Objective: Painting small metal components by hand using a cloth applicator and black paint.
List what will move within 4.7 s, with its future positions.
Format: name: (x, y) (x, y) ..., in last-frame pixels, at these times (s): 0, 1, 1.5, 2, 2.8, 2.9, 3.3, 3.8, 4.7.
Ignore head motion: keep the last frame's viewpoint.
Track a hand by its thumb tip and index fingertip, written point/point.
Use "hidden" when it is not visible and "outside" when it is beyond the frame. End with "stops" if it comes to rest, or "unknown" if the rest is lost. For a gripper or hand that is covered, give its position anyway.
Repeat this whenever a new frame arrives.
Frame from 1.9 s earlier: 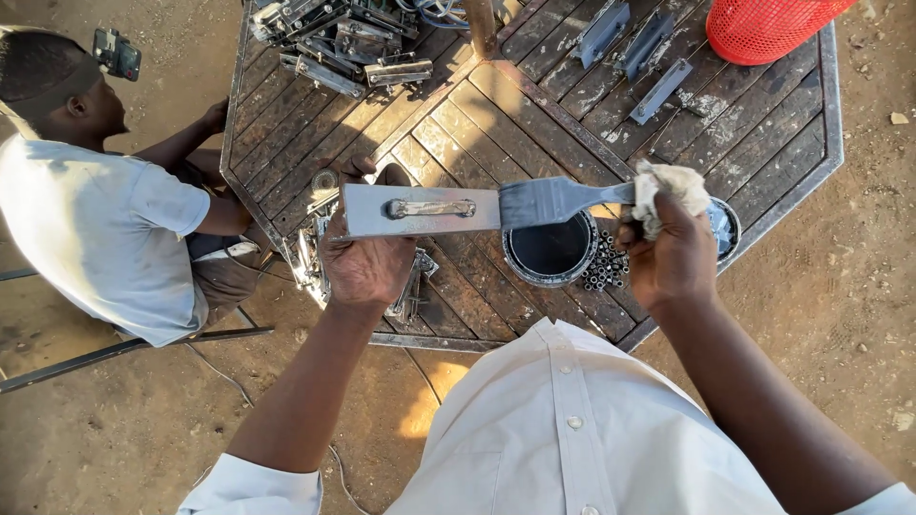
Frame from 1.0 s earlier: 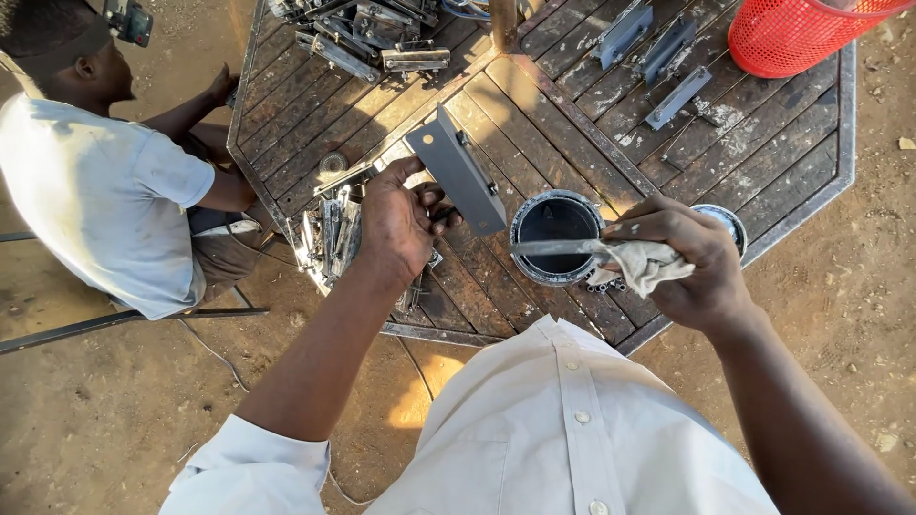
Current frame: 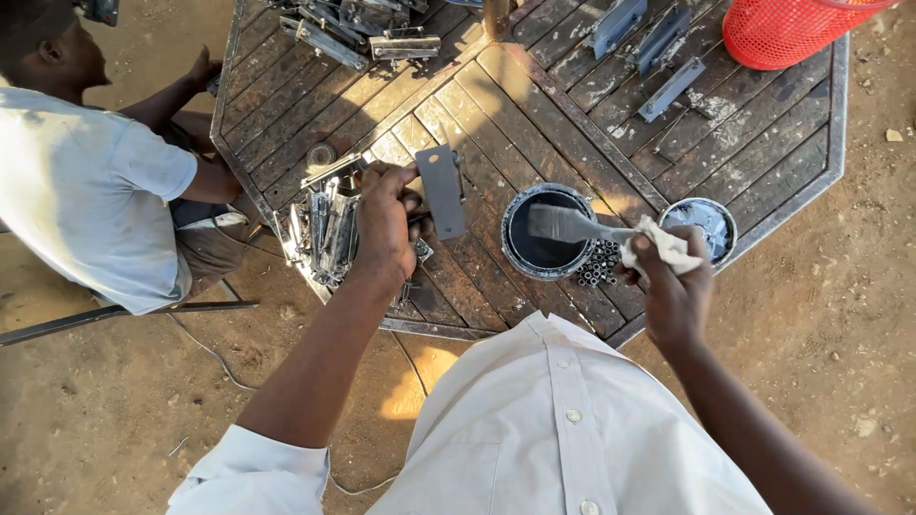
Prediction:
paintbrush with white cloth on its handle: (608, 233) (579, 216) stops
gray painted angle bracket with bolts: (441, 192) (476, 228) (518, 236) (556, 247) (550, 227) (545, 231) (528, 246) (514, 253) (530, 267)
narrow metal strip with two bolts: (681, 116) (681, 116) (681, 116) (681, 110) (652, 182) (622, 197) (560, 234) (535, 255) (525, 278)
left hand: (410, 170)/(405, 173) (447, 207)/(445, 203) (487, 223)/(484, 226) (519, 248)/(525, 248) (515, 208)/(518, 220) (509, 209)/(512, 221) (493, 226)/(501, 237) (480, 233)/(489, 245) (505, 234)/(510, 236)
right hand: (638, 238)/(650, 240) (636, 229)/(636, 237) (652, 224)/(653, 236) (660, 129)/(668, 132) (664, 246)/(656, 238) (641, 256)/(629, 249) (590, 279)/(580, 272) (565, 295)/(560, 285) (533, 289)/(551, 246)

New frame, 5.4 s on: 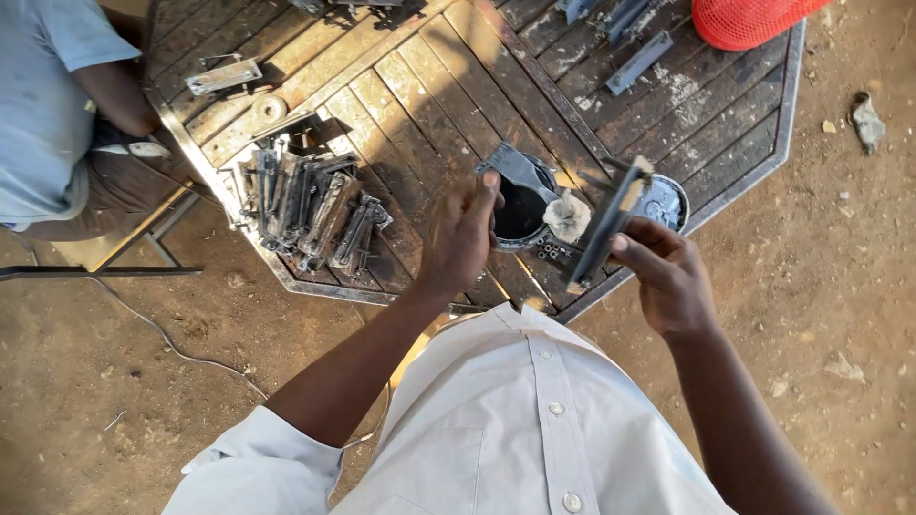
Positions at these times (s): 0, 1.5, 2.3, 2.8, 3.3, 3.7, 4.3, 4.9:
gray painted angle bracket with bolts: (605, 225) (689, 242) (578, 298) (582, 296) (624, 277) (626, 276) (623, 291) (610, 294)
narrow metal strip with two bolts: (618, 217) (713, 241) (590, 310) (594, 308) (641, 286) (644, 286) (640, 303) (624, 307)
small steel hex nut: hidden (621, 255) (516, 294) hidden hidden hidden hidden hidden
left hand: (493, 178)/(501, 214) (619, 255)/(608, 252) (518, 302)/(517, 290) (514, 318)/(526, 318) (550, 291)/(564, 278) (551, 291)/(569, 267) (552, 313)/(563, 292) (540, 311)/(551, 289)
right hand: (610, 241)/(605, 222) (697, 256)/(691, 238) (572, 323)/(592, 297) (582, 312)/(594, 287) (627, 292)/(639, 271) (627, 292)/(641, 270) (623, 306)/(635, 285) (612, 311)/(622, 288)

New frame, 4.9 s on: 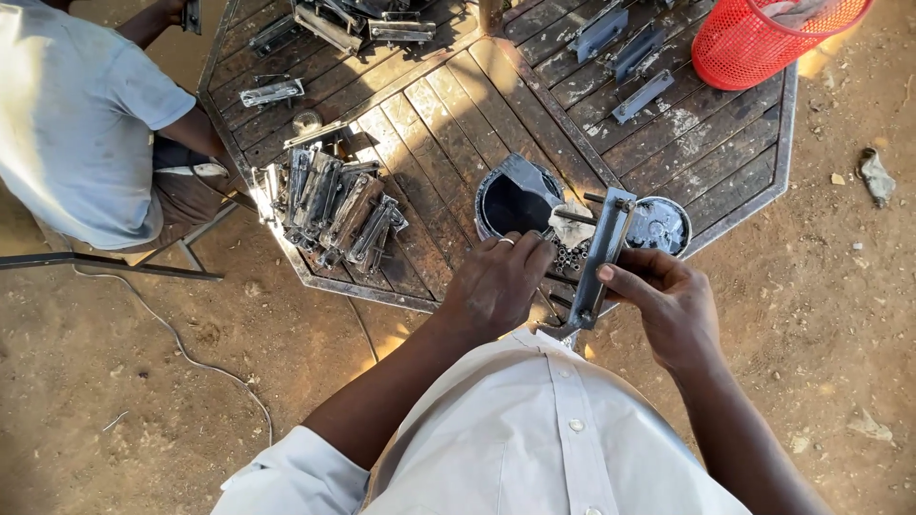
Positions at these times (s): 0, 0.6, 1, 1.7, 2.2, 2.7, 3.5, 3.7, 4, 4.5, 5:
gray painted angle bracket with bolts: (601, 259) (589, 258) (582, 257) (594, 247) (657, 244) (716, 271) (660, 255) (646, 250) (623, 251) (599, 253) (581, 256)
narrow metal strip with two bolts: (611, 260) (599, 257) (592, 256) (606, 249) (669, 245) (726, 275) (670, 257) (655, 252) (635, 253) (608, 252) (594, 254)
small steel hex nut: hidden hidden hidden hidden (583, 264) (649, 274) (606, 270) (594, 264) (578, 267) (549, 275) (541, 280)
small steel hex nut: hidden hidden hidden hidden hidden hidden (615, 217) (594, 208) (570, 213) (548, 216) (527, 224)
left hand: (537, 277)/(548, 256) (532, 283)/(541, 267) (524, 279)/(534, 260) (530, 271)/(545, 256) (559, 263)/(558, 256) (573, 289)/(573, 284) (612, 211)/(593, 203) (598, 210)/(589, 201) (573, 212)/(570, 214) (550, 221)/(543, 213) (529, 213)/(524, 236)
right hand: (602, 271)/(613, 256) (592, 264)/(602, 253) (583, 265)/(594, 254) (596, 253)/(603, 247) (656, 249)/(663, 247) (718, 281)/(724, 270) (661, 270)/(675, 247) (647, 263)/(662, 241) (621, 271)/(646, 242) (602, 269)/(610, 248) (590, 273)/(598, 238)

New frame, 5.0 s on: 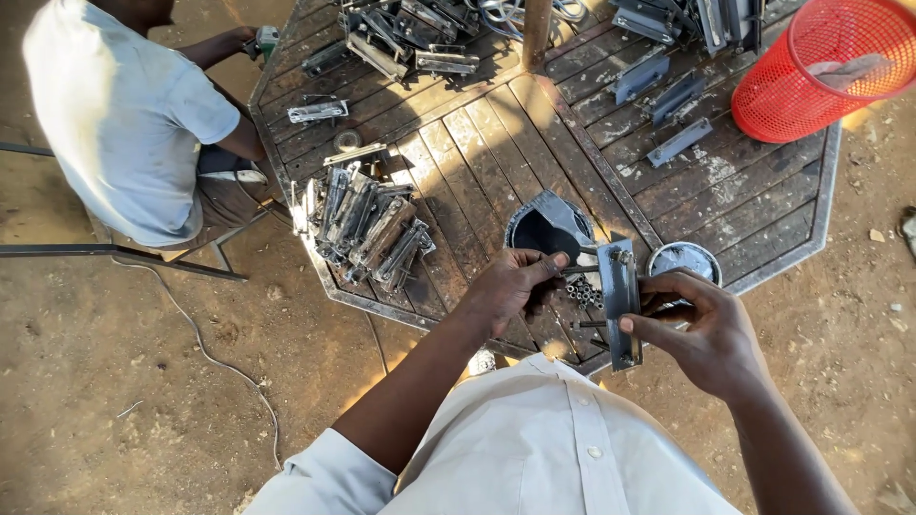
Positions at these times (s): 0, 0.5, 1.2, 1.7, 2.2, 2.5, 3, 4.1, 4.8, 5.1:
gray painted angle bracket with bolts: (617, 305) (622, 304) (644, 307) (637, 311) (629, 309) (633, 309) (638, 303) (640, 297) (641, 302) (649, 310)
narrow metal strip with two bolts: (630, 305) (633, 307) (654, 305) (647, 310) (640, 310) (643, 310) (650, 303) (652, 297) (652, 301) (661, 310)
small steel hex nut: (574, 325) (580, 322) (592, 335) (583, 335) (584, 328) (590, 333) (585, 328) (584, 322) (595, 326) (604, 341)
small steel hex nut: (564, 267) (567, 267) (582, 270) (580, 273) (571, 271) (576, 278) (580, 268) (584, 260) (580, 268) (583, 282)
left hand: (567, 257)/(559, 278) (569, 251)/(561, 280) (589, 284)/(579, 272) (578, 278)/(575, 270) (571, 253)/(569, 286) (581, 284)/(570, 278) (583, 278)/(575, 271) (586, 278)/(582, 266) (579, 269)/(570, 275) (587, 286)/(576, 288)
right hand: (625, 325)/(634, 288) (628, 328)/(641, 290) (656, 315)/(650, 299) (645, 327)/(646, 299) (634, 329)/(648, 298) (641, 328)/(649, 295) (644, 317)/(645, 294) (649, 313)/(643, 290) (649, 320)/(657, 287) (659, 326)/(660, 298)

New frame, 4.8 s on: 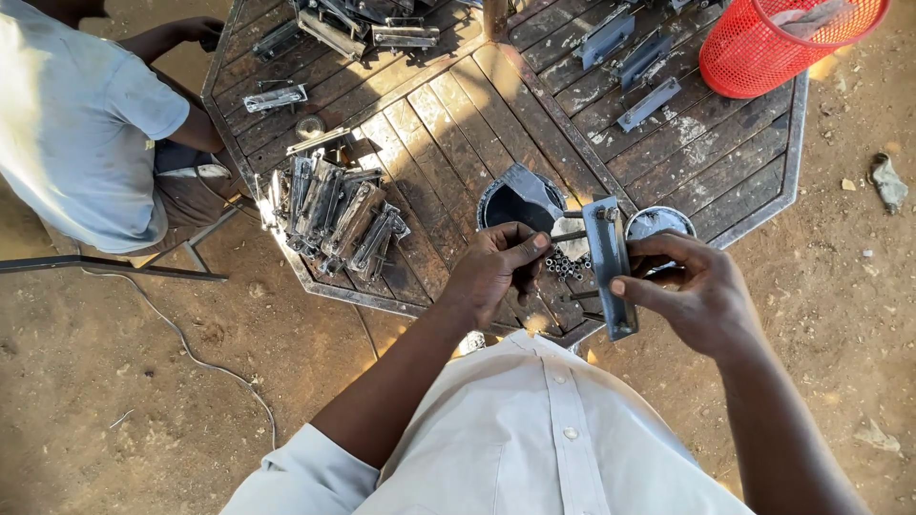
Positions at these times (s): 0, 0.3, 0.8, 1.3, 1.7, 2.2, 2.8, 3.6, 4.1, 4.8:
small steel hex nut: (565, 298) (576, 312) (558, 305) (576, 319) (569, 309) (566, 296) (560, 287) (569, 288) (570, 292) (566, 299)
small steel hex nut: (547, 240) (550, 255) (546, 242) (556, 258) (554, 246) (551, 235) (549, 225) (550, 229) (556, 227) (550, 239)
left hand: (546, 241)/(537, 248) (554, 258)/(544, 261) (548, 233)/(538, 258) (561, 268)/(563, 265) (558, 252)/(559, 254) (550, 242)/(552, 227) (545, 223)/(552, 223) (549, 219)/(551, 235) (555, 235)/(559, 234) (562, 253)/(550, 231)
right hand: (617, 287)/(625, 253) (627, 292)/(628, 263) (611, 287)/(622, 260) (625, 293)/(632, 272) (619, 292)/(633, 266) (615, 283)/(631, 260) (608, 270)/(627, 248) (616, 271)/(632, 244) (625, 265)/(628, 246) (617, 270)/(622, 250)

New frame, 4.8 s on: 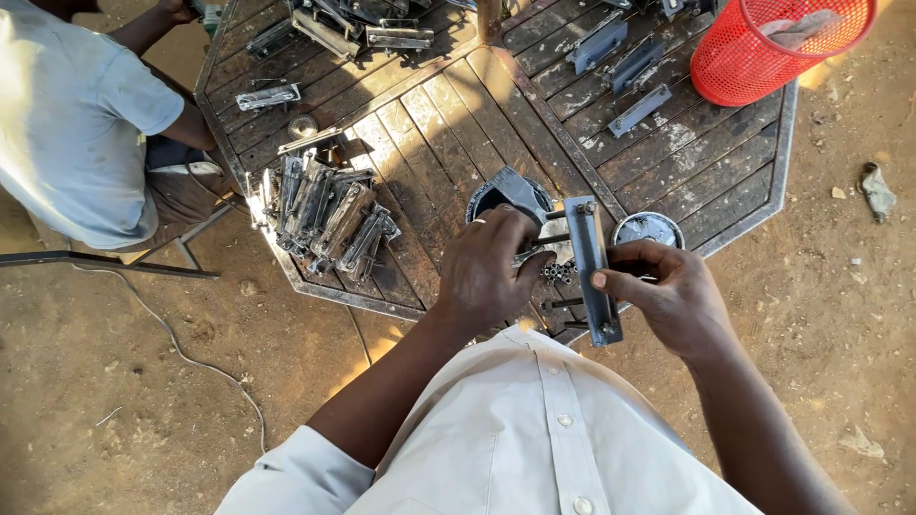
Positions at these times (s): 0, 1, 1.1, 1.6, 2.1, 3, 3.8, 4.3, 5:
gray painted angle bracket with bolts: (591, 270) (583, 280) (584, 282) (579, 287) (584, 282) (645, 291) (683, 298) (641, 301) (587, 307)
narrow metal strip with two bolts: (600, 267) (593, 277) (592, 279) (589, 286) (595, 281) (664, 291) (710, 297) (656, 297) (604, 305)
small steel hex nut: (547, 305) (539, 314) (537, 316) (532, 318) (535, 313) (594, 313) (649, 339) (601, 341) (548, 345)
small steel hex nut: (531, 245) (528, 251) (528, 254) (526, 254) (526, 249) (605, 252) (636, 272) (580, 278) (536, 276)
small steel hex nut: hidden hidden hidden hidden hidden hidden hidden (587, 250) (541, 252)
left hand: (543, 259)/(531, 238) (528, 256)/(527, 247) (527, 257)/(526, 251) (525, 246)/(526, 262) (522, 257)/(524, 241) (555, 288)/(542, 286) (608, 273)/(602, 276) (591, 254)/(583, 248) (552, 260)/(538, 244)
right hand: (597, 277)/(603, 257) (588, 286)/(597, 267) (588, 287)/(595, 267) (587, 293)/(592, 272) (593, 286)/(596, 270) (661, 298)/(651, 283) (715, 307)/(687, 293) (660, 305)/(642, 287) (605, 311)/(592, 289)

